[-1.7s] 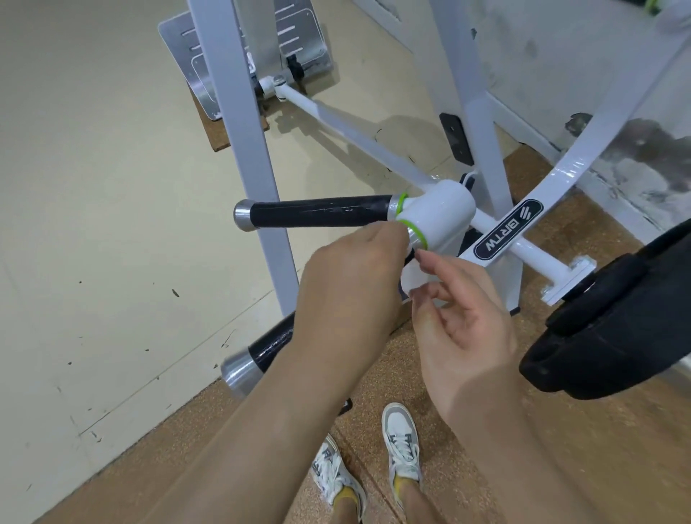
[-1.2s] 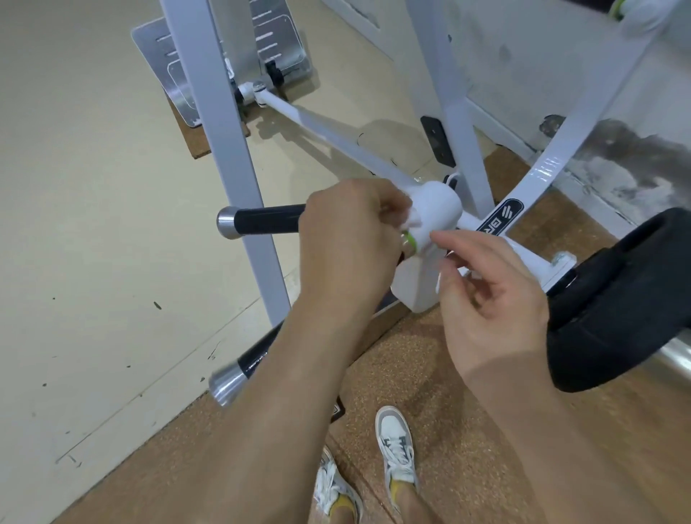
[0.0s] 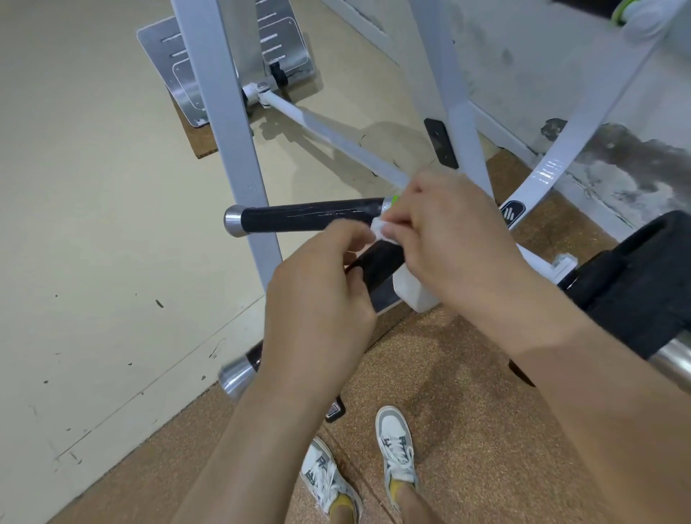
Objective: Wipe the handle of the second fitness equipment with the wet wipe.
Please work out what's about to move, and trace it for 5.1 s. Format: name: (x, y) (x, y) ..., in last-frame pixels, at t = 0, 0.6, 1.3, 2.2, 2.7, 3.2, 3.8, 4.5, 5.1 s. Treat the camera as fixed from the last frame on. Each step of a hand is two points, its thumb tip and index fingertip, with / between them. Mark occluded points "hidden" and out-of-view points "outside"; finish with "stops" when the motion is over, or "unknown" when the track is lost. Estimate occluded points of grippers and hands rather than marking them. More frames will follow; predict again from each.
white wet wipe: (382, 229) (407, 242) (396, 276) (410, 261) (369, 297) (327, 320) (317, 333) (260, 365) (225, 376)
left hand: (353, 266)/(382, 230) (362, 278)/(399, 245) (353, 258)/(388, 249) (351, 262)/(384, 255) (322, 318)/(331, 294) (302, 326)/(317, 304) (287, 329)/(313, 307) (237, 339)/(272, 341) (205, 379)/(216, 362)
right hand: (383, 217)/(384, 224) (422, 254)/(415, 246) (394, 280)/(398, 270) (418, 271)/(419, 256) (366, 307)/(368, 299) (330, 341)/(327, 329) (323, 349)/(320, 334) (275, 383)/(257, 365) (247, 388)/(227, 375)

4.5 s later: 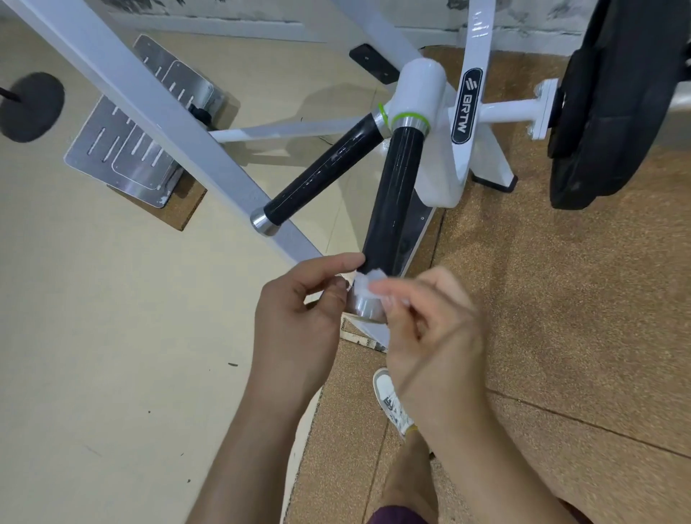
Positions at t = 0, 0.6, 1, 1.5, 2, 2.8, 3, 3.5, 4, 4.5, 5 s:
white wet wipe: (369, 283) (351, 303) (331, 327) (329, 301) (337, 294) (346, 261) (360, 228) (355, 236) (359, 216) (375, 182) (380, 161)
left hand: (337, 280)/(367, 256) (338, 314)/(339, 290) (319, 307)/(323, 307) (324, 288)/(363, 326) (331, 280)/(347, 275) (356, 263)/(355, 260) (361, 233)/(360, 229) (359, 245)/(358, 239) (366, 229)/(362, 224) (376, 193)/(373, 188) (377, 176)/(378, 170)
right hand: (389, 290)/(367, 284) (372, 306)/(350, 303) (341, 331)/(334, 309) (346, 304)/(338, 276) (371, 273)/(354, 246) (374, 271)/(388, 193) (374, 271)/(387, 194) (381, 266)/(387, 193) (384, 231)/(391, 130) (394, 208)/(406, 115) (408, 173)/(410, 117)

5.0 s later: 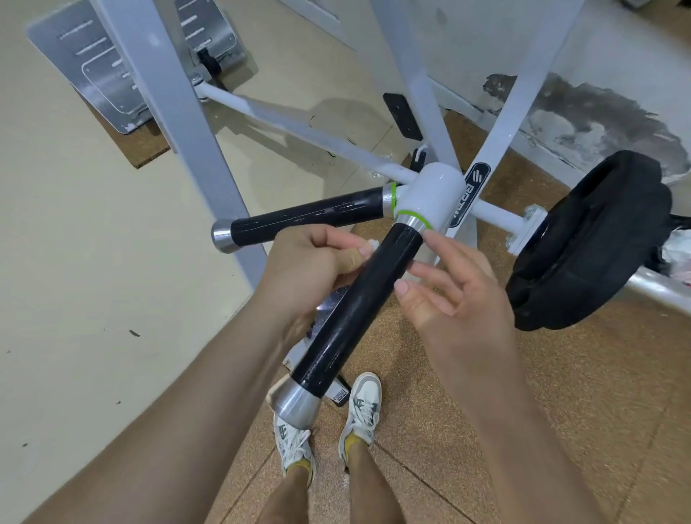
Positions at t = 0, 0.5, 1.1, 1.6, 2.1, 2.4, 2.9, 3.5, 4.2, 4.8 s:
white wet wipe: (373, 246) (384, 230) hidden hidden (411, 213) (431, 217) (393, 206) (396, 195) (213, 203) (182, 209)
left hand: (363, 258)/(367, 254) (383, 239)/(385, 239) (392, 209)/(393, 215) (414, 209)/(414, 213) (411, 200)/(408, 202) (425, 228)/(439, 209) (391, 205)/(392, 206) (425, 213)/(400, 182) (187, 221)/(180, 214) (152, 181)/(164, 219)
right hand: (396, 281)/(419, 224) (408, 280)/(419, 226) (407, 281)/(420, 227) (421, 269)/(430, 226) (424, 266)/(433, 231) (435, 258)/(449, 225) (438, 256)/(450, 225) (407, 204)/(399, 178) (248, 186)/(232, 178) (180, 208)/(200, 214)

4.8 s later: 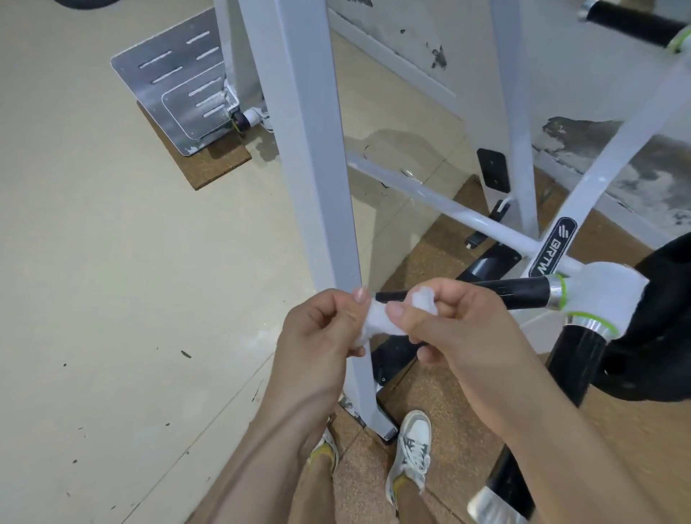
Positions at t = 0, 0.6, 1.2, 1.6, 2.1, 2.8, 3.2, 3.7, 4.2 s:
white wet wipe: (391, 314) (376, 300) (386, 305) (383, 289) (412, 303) (388, 305) (417, 298) (411, 287) (402, 288)
left hand: (370, 289)/(374, 325) (361, 279)/(363, 276) (386, 286)/(377, 308) (379, 278)/(381, 295) (389, 310)/(409, 291) (381, 311)/(392, 307) (378, 305)/(394, 295) (376, 306)/(386, 298) (374, 297)/(393, 294)
right hand: (386, 311)/(396, 314) (378, 310)/(388, 334) (399, 292)/(389, 300) (391, 291)/(385, 254) (423, 314)/(408, 283) (391, 304)/(387, 296) (433, 304)/(425, 290) (418, 297)/(421, 291) (402, 295)/(405, 287)

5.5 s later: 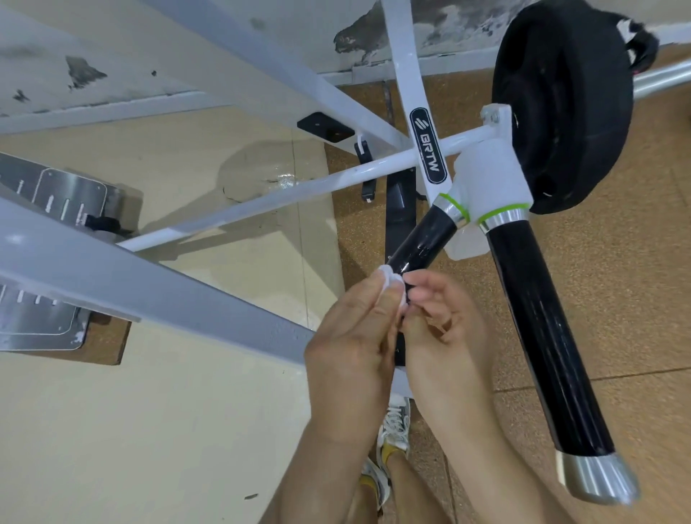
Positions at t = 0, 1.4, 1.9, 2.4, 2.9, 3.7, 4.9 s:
white wet wipe: (393, 281) (415, 251) (433, 230) (441, 217) (449, 203) (408, 229) (407, 273)
left hand: (400, 307)/(400, 281) (410, 246)/(420, 242) (431, 233)/(435, 224) (430, 202)/(431, 198) (449, 211)/(453, 207) (401, 218)/(419, 212) (429, 327)/(418, 246)
right hand: (406, 306)/(399, 278) (429, 302)/(430, 253) (424, 290)/(433, 239) (430, 300)/(444, 227) (423, 291)/(443, 222) (434, 247)/(431, 189) (414, 245)/(425, 244)

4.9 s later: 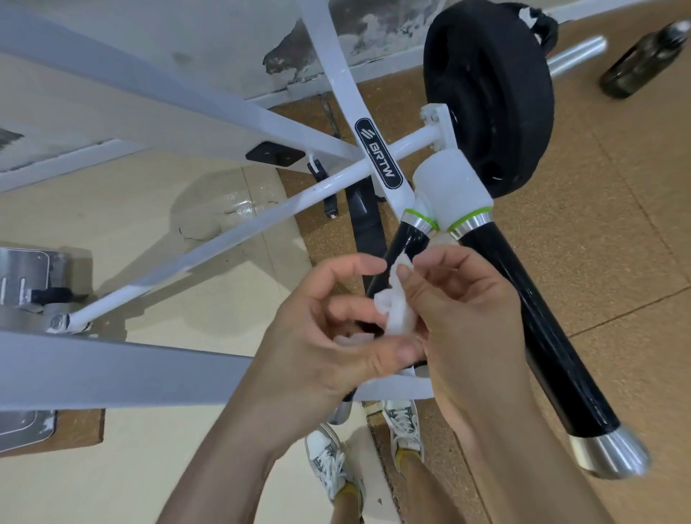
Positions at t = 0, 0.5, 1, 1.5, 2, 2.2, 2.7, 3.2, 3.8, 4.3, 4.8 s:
white wet wipe: (396, 303) (410, 304) (443, 275) (436, 242) (445, 243) (415, 284) (431, 257) (423, 272) (396, 327) (395, 332) (390, 338)
left hand: (432, 357)/(401, 275) (407, 298)/(423, 280) (424, 270)/(454, 264) (395, 282)/(414, 245) (395, 281)/(413, 245) (396, 283)/(411, 246) (393, 285)/(410, 247) (387, 301)/(405, 261) (377, 300)/(390, 261) (377, 302)/(388, 262) (365, 333)/(372, 297)
right hand: (395, 270)/(406, 269) (424, 312)/(405, 297) (431, 282)/(428, 268) (429, 246)/(429, 237) (424, 247)/(430, 236) (401, 297)/(406, 294) (423, 261)/(425, 244) (421, 283)/(427, 263) (398, 336)/(390, 321) (398, 339)/(394, 319) (391, 345)/(385, 324)

